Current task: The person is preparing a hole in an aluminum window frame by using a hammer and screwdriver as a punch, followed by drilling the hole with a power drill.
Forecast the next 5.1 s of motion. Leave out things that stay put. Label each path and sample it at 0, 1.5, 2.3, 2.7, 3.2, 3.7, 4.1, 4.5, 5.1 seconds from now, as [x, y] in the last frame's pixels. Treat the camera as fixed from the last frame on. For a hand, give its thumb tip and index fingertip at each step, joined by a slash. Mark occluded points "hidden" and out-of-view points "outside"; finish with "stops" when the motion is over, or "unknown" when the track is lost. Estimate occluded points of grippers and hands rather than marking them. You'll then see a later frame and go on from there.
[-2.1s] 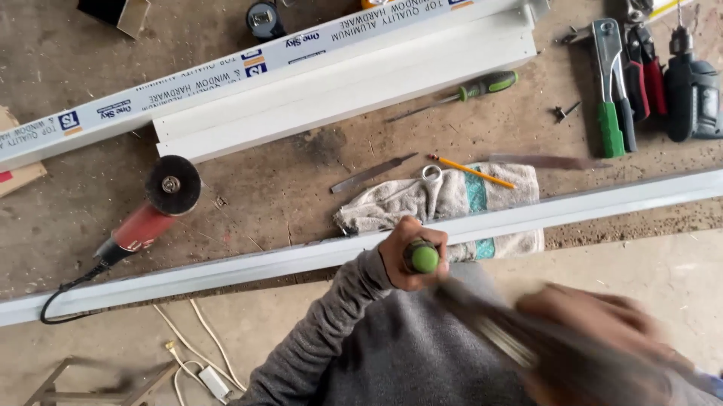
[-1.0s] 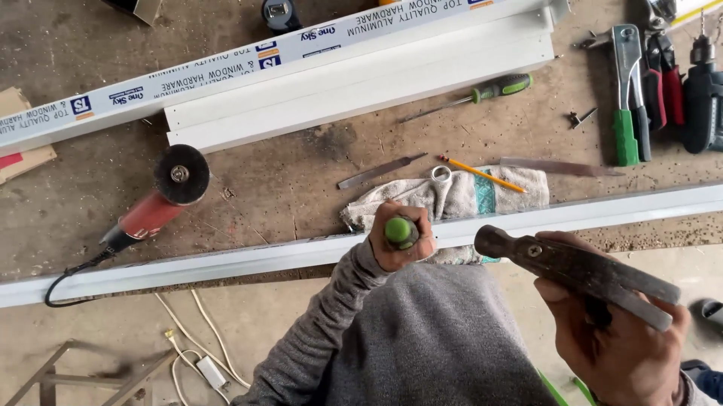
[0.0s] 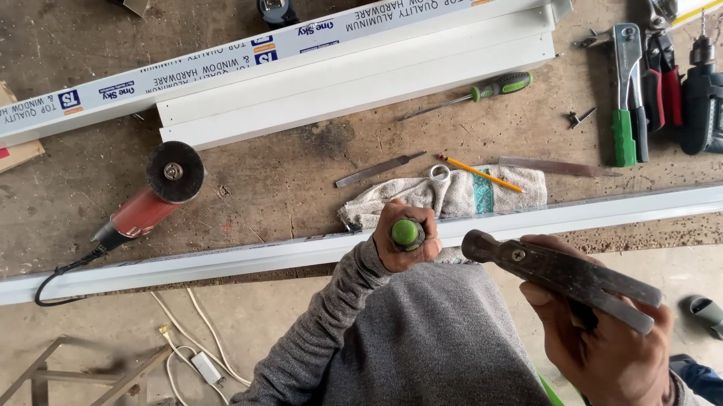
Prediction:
claw hammer with wooden handle: [563, 282] [564, 315] [593, 291] [587, 291] [511, 258] [607, 314] [591, 236] [533, 201] [516, 183]
long green and black screwdriver: [406, 233] [411, 243] [412, 244] [421, 246] [430, 243] [434, 237] [427, 219] [422, 202] [396, 273]
left hand: [442, 245]/[425, 247] [439, 262]/[433, 251] [444, 255]/[429, 252] [451, 260]/[433, 256] [450, 259]/[431, 250] [457, 253]/[442, 248] [455, 235]/[447, 228] [446, 221]/[437, 200] [439, 275]/[425, 272]
right hand: [539, 278]/[538, 250] [526, 296]/[514, 243] [560, 284]/[555, 238] [556, 284]/[554, 234] [492, 280]/[497, 229] [579, 332]/[577, 261] [549, 236]/[553, 191] [502, 211]/[509, 169] [462, 209]/[463, 199]

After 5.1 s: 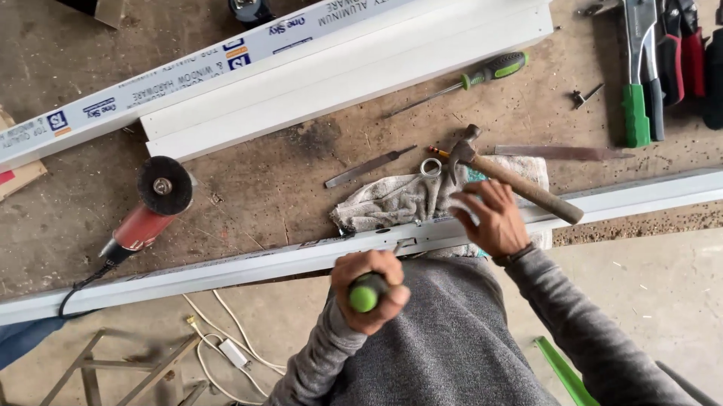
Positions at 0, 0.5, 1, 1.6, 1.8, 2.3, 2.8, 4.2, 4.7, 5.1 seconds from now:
claw hammer with wooden handle: [508, 178] [508, 178] [508, 178] [508, 178] [507, 178] [514, 176] [517, 168] [577, 310] [488, 304] [485, 254]
long green and black screwdriver: [366, 293] [304, 245] [322, 223] [349, 224] [354, 230] [367, 241] [372, 253] [396, 251] [402, 250] [408, 241]
left hand: [409, 295]/[397, 291] [268, 236]/[281, 243] [354, 219]/[341, 217] [387, 210]/[381, 226] [390, 213]/[381, 231] [404, 222]/[392, 239] [409, 235]/[397, 246] [435, 238]/[417, 247] [436, 255]/[433, 244] [443, 238]/[422, 242]
right hand: [452, 208]/[453, 198] [450, 211]/[455, 214] [448, 211]/[455, 217] [480, 171]/[481, 150] [471, 178]/[481, 147] [485, 165]/[490, 146] [508, 168]/[511, 141] [580, 308]/[573, 257] [478, 321]/[418, 301] [475, 286]/[446, 243]

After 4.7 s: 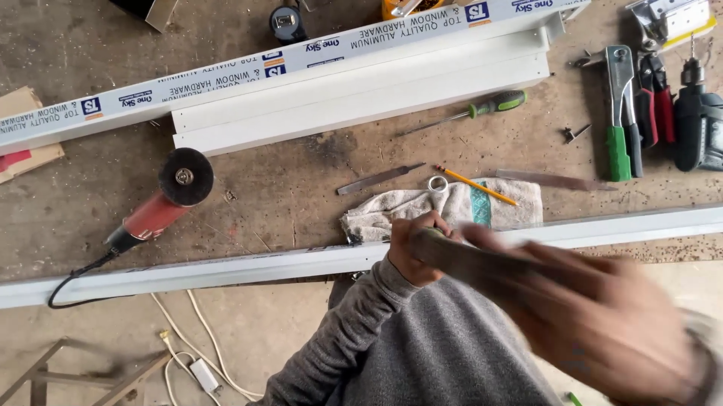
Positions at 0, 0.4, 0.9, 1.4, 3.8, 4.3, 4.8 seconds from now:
claw hammer with wooden handle: [514, 276] [508, 237] [557, 171] [547, 163] stops
long green and black screwdriver: [425, 241] [429, 235] [359, 169] [338, 170] stops
left hand: [454, 250]/[451, 241] [459, 236]/[440, 240] [398, 174]/[380, 156] [375, 230]/[371, 216] [356, 240]/[354, 234] [298, 264]/[290, 259] [330, 223]/[319, 249]
right hand: [507, 287]/[459, 261] [503, 260]/[481, 218] [521, 165]/[520, 140] [477, 233]/[474, 216] outside unknown

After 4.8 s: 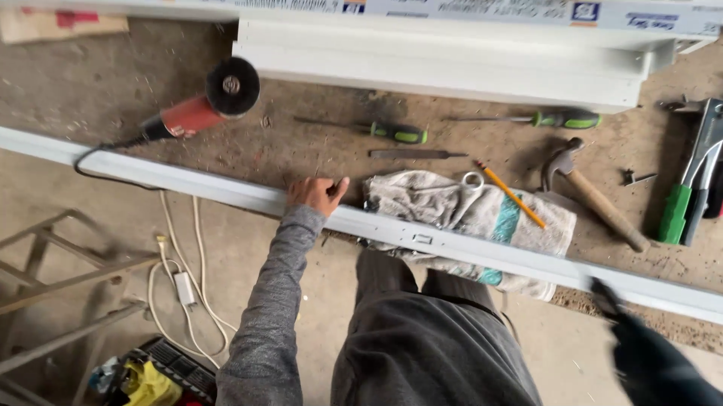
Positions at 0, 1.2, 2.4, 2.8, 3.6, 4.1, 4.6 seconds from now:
dark green power drill: hidden [477, 291] [477, 285] [479, 281] [479, 280] [482, 276] [473, 275]
left hand: [345, 180]/[326, 202] [359, 249]/[357, 206] [359, 245]/[356, 215] stops

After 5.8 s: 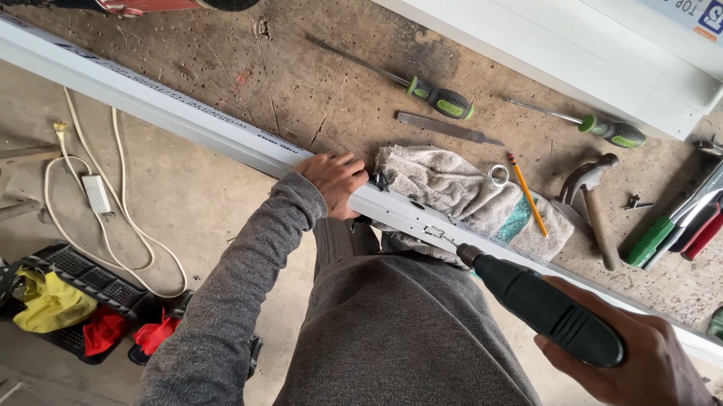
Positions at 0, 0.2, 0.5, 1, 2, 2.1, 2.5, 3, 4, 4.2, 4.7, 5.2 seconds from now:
dark green power drill: [542, 307] [535, 307] [525, 307] [521, 304] [490, 313] [488, 312] [479, 313] [483, 312] [467, 324] [475, 319] [487, 332] [518, 349]
right hand: [545, 344]/[551, 280] [538, 343]/[543, 280] [524, 347]/[533, 278] [521, 346]/[532, 280] [481, 349]/[507, 293] [477, 349]/[504, 294] [466, 347]/[495, 297] [473, 341]/[497, 296] [452, 357]/[484, 302] [463, 350]/[491, 297] [475, 361]/[501, 308] [505, 384]/[540, 328]

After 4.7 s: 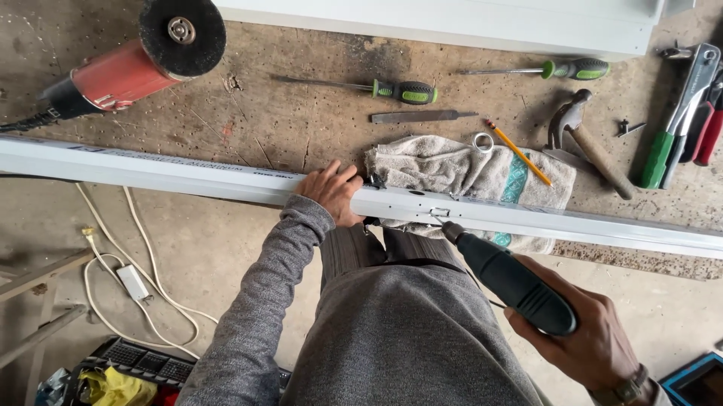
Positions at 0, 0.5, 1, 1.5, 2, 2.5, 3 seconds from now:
dark green power drill: [513, 282] [548, 288] [542, 276] [615, 276] outside outside hidden
left hand: [364, 219]/[352, 186] [365, 221]/[353, 186] [364, 221]/[354, 182] [365, 221]/[354, 184] [362, 217]/[361, 182] [358, 220]/[351, 173] [197, 133]/[151, 96]
right hand: [511, 313]/[519, 255] [546, 325]/[562, 262] [543, 311]/[553, 247] [605, 304]/[616, 253] outside [708, 202]/outside [530, 74]/[556, 23]

